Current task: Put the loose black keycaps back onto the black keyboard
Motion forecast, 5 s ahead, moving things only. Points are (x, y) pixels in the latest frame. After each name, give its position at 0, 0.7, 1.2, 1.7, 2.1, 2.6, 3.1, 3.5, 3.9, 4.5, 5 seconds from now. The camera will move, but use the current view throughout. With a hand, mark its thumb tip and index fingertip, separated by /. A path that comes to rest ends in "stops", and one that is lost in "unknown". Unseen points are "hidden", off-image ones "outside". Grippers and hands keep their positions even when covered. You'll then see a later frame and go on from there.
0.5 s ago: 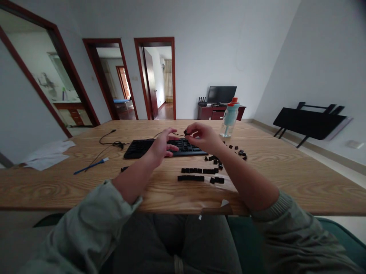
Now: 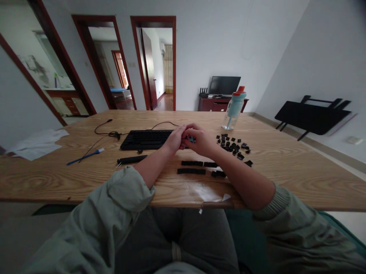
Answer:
black keycap: (184, 137) (182, 134) hidden hidden hidden (178, 151) stops
black keycap: hidden hidden (194, 141) (188, 146) (189, 141) (188, 138) (188, 135) (188, 135) (186, 134) (184, 138) (191, 134)
left hand: (187, 124)/(190, 133) (185, 122)/(188, 130) (178, 152)/(181, 152) (185, 155)/(189, 152) (190, 146)/(192, 144) (190, 143)/(192, 139) (190, 140)/(189, 136) (190, 141)/(192, 135) (187, 137)/(188, 133) (185, 139)/(186, 138) (191, 134)/(191, 132)
right hand: (185, 141)/(182, 140) (184, 140)/(183, 139) (194, 145)/(194, 143) (191, 149)/(191, 151) (189, 143)/(190, 140) (190, 141)/(189, 138) (191, 139)/(189, 137) (189, 139)/(187, 140) (197, 130)/(194, 129) (204, 129)/(200, 129) (193, 138)/(192, 137)

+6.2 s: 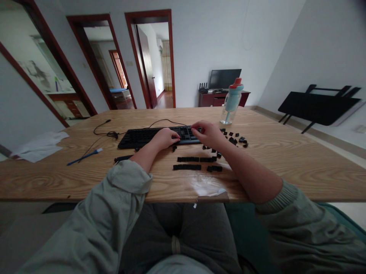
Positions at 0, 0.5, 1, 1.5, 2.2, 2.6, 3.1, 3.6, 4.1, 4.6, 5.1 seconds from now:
black keycap: (174, 148) (174, 148) (174, 148) (174, 148) (174, 148) (176, 149) (185, 135) (185, 132) (184, 132) (183, 134) (183, 137)
left hand: (179, 139)/(181, 139) (180, 139)/(182, 139) (180, 140)/(182, 141) (175, 141)/(180, 142) (174, 141)/(182, 140) (176, 150)/(176, 147) (187, 135)/(186, 137) (187, 132)/(188, 134) (185, 130)/(186, 133) (178, 125)/(178, 129) (179, 126)/(179, 130)
right hand: (193, 130)/(190, 130) (193, 131)/(190, 131) (193, 131)/(190, 132) (191, 134)/(190, 134) (195, 132)/(193, 133) (193, 134)/(192, 135) (187, 140)/(185, 135) (188, 137)/(185, 133) (189, 136)/(186, 133) (185, 135)/(182, 134) (186, 137)/(183, 136)

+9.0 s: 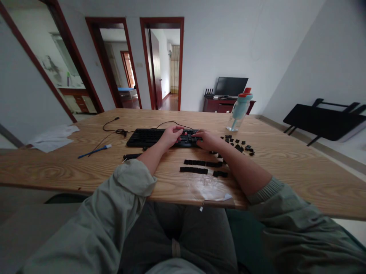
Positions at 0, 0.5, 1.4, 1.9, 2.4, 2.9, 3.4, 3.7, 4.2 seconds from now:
left hand: (186, 130)/(185, 130) (185, 132)/(187, 131) (184, 137)/(187, 137) stops
right hand: (198, 142)/(191, 137) (190, 138)/(186, 132) (194, 142)/(190, 139) (194, 144)/(194, 142) (195, 142)/(191, 140) (193, 142)/(191, 141) (194, 143)/(192, 142) stops

